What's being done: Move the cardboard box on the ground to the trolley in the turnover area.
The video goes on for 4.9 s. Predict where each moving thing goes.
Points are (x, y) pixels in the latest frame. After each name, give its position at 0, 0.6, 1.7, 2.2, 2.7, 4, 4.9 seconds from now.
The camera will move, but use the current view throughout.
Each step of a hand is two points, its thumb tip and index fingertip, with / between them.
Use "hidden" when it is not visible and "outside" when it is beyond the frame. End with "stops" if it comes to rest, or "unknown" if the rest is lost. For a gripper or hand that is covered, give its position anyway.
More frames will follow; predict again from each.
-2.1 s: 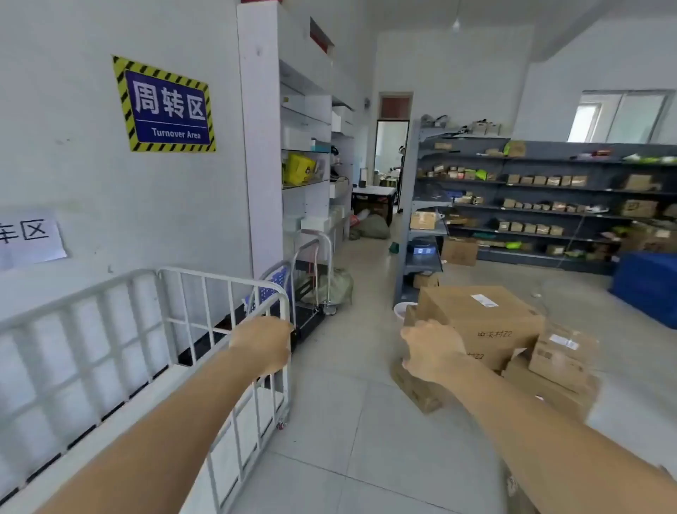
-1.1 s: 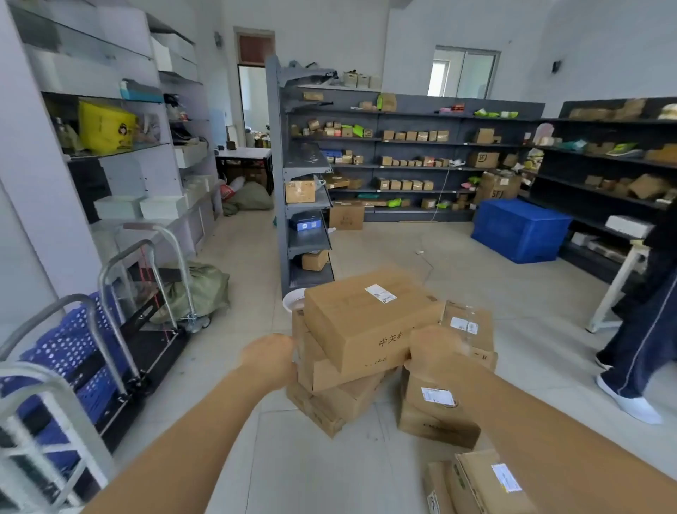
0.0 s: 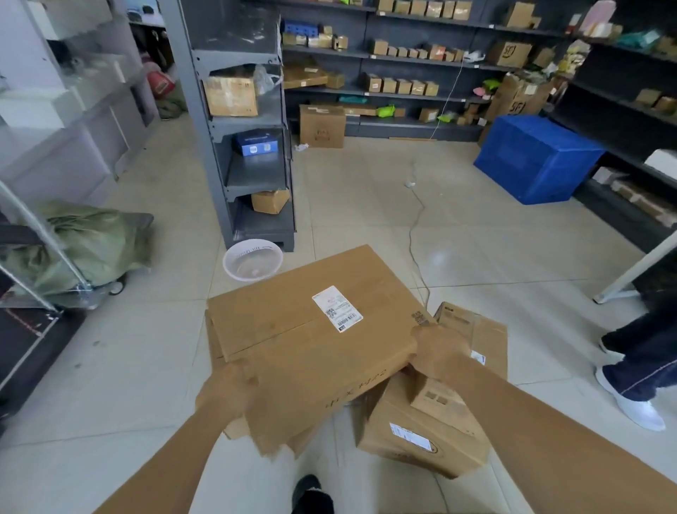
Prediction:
brown cardboard box with white label: (317, 339) (318, 339) (282, 313) (126, 361) outside hidden hidden
left hand: (254, 378)/(254, 369) (254, 358)/(232, 358) (198, 332)/(171, 347) outside unknown
right hand: (415, 347)/(415, 337) (401, 294)/(408, 295) (355, 247)/(367, 242) (217, 236)/(233, 229) outside unknown

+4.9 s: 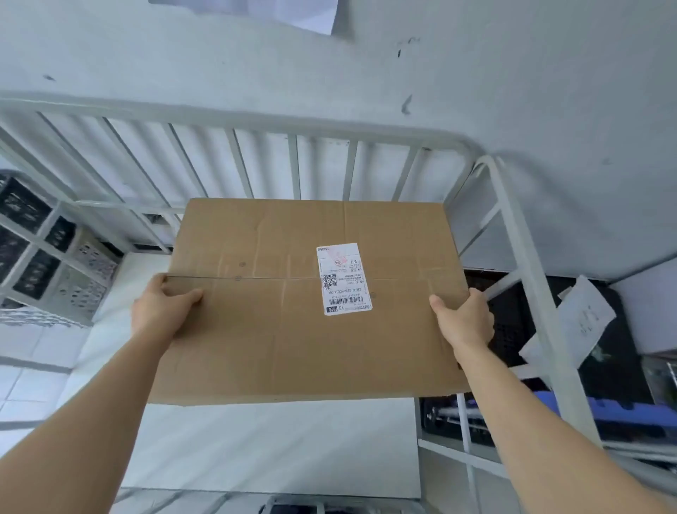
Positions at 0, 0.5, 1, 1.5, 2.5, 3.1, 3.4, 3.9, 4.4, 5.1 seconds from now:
brown cardboard box with white label: (314, 299) (320, 299) (326, 307) (332, 297) (336, 312) stops
left hand: (200, 287)/(168, 273) (247, 291)/(227, 277) (268, 301)/(253, 289) (279, 306)/(266, 286) (282, 309)/(280, 296) (279, 276)/(286, 269) (357, 314)/(366, 293) unknown
right hand: (431, 294)/(462, 294) (394, 305)/(429, 303) (386, 314)/(413, 312) (377, 318)/(406, 303) (363, 323)/(372, 312) (409, 318)/(431, 300) (561, 453)/(605, 422) unknown

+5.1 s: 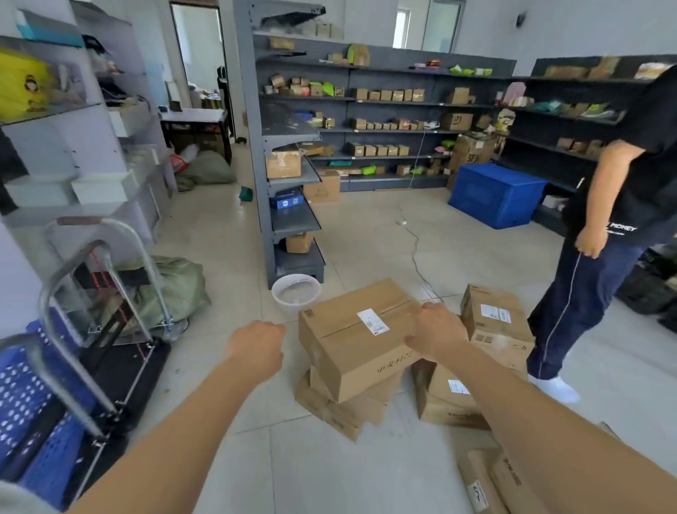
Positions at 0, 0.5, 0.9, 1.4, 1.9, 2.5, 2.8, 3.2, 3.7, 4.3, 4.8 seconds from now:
brown cardboard box with dark taped seam: (362, 337) (362, 337) (362, 337) (362, 337) (368, 333) (365, 324) (352, 306) (318, 295) (235, 328) outside outside
left hand: (280, 348)/(278, 333) (331, 323)/(331, 317) (343, 312)/(342, 311) (343, 321)/(339, 322) (342, 345)/(314, 351) (338, 335)/(317, 344) (329, 324)/(311, 333) (308, 325)/(288, 343) (224, 408)/(179, 471) unknown
right hand: (408, 333)/(407, 307) (436, 315)/(437, 301) (436, 295)/(436, 289) (425, 292)/(426, 290) (411, 307)/(419, 300) (403, 293)/(413, 287) (389, 273)/(397, 266) (352, 251)/(356, 247) (283, 250)/(284, 238) (101, 301)/(116, 281) outside

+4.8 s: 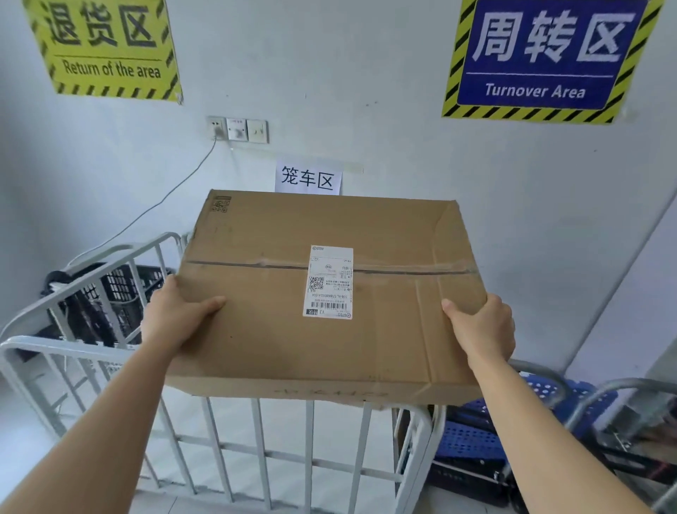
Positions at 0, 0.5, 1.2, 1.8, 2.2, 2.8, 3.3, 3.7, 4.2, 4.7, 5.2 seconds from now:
brown cardboard box with dark taped seam: (330, 294) (306, 269) (312, 308) (319, 353) (321, 381) (321, 406) (322, 406) (328, 387) stops
left hand: (225, 298)/(190, 289) (235, 267)/(207, 258) (259, 306)/(237, 299) (272, 352)/(254, 348) (273, 385)/(256, 377) (273, 422)/(259, 412) (273, 428)/(257, 410) (296, 382)/(293, 372) (325, 322)/(325, 318) (352, 281)/(356, 279) (431, 297)/(443, 292)
right hand: (444, 297)/(477, 300) (388, 273)/(416, 276) (374, 313)/(395, 317) (375, 368)/(399, 372) (370, 402)/(392, 407) (370, 437)/(394, 432) (368, 445)/(387, 427) (363, 403)/(374, 397) (372, 340)/(381, 335) (396, 319)/(410, 315) (490, 386)/(527, 379)

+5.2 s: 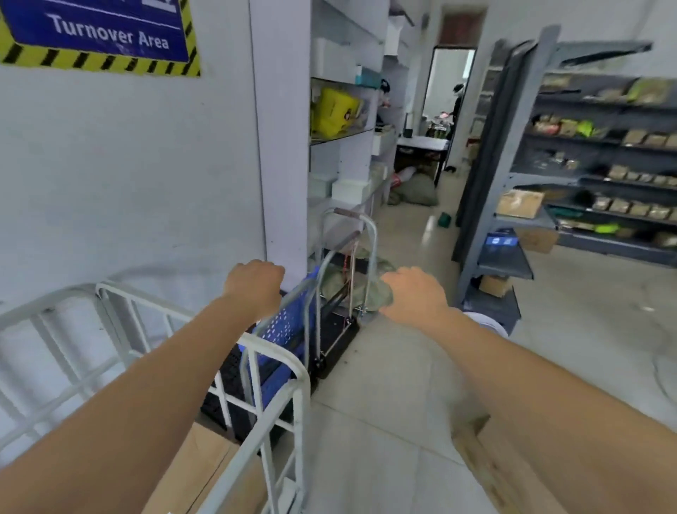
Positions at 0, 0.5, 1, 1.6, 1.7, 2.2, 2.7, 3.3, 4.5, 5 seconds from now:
brown cardboard box with red-stamped label: (518, 472) (518, 472) (518, 472) (518, 472) (518, 472) (518, 472) (518, 472) (574, 436) (572, 381) (556, 348)
left hand: (274, 288)/(274, 275) (466, 294)/(464, 284) (619, 343)/(616, 333) (643, 383)/(640, 379) (645, 392)/(641, 390) (622, 418)/(612, 414) (601, 430)/(579, 422) (560, 461)/(532, 468) (543, 407)/(523, 415) (538, 388)/(512, 407)
right hand: (381, 304)/(383, 282) (617, 335)/(618, 312) outside outside outside outside outside (622, 425)/(626, 422) (609, 354)/(613, 353) (582, 301)/(574, 300)

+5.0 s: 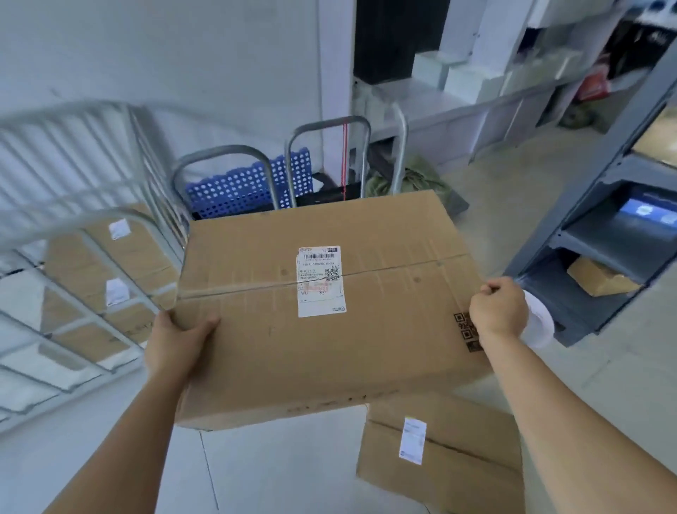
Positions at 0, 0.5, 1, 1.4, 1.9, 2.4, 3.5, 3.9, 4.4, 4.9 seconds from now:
brown cardboard box with red-stamped label: (328, 307) (109, 239) outside outside outside outside outside outside outside outside
left hand: (217, 313)/(179, 311) outside outside outside outside outside outside outside outside outside
right hand: (488, 294)/(483, 288) (277, 174)/(284, 173) (94, 102)/(110, 107) outside outside outside outside outside outside/(3, 261) (10, 280)/(28, 276)

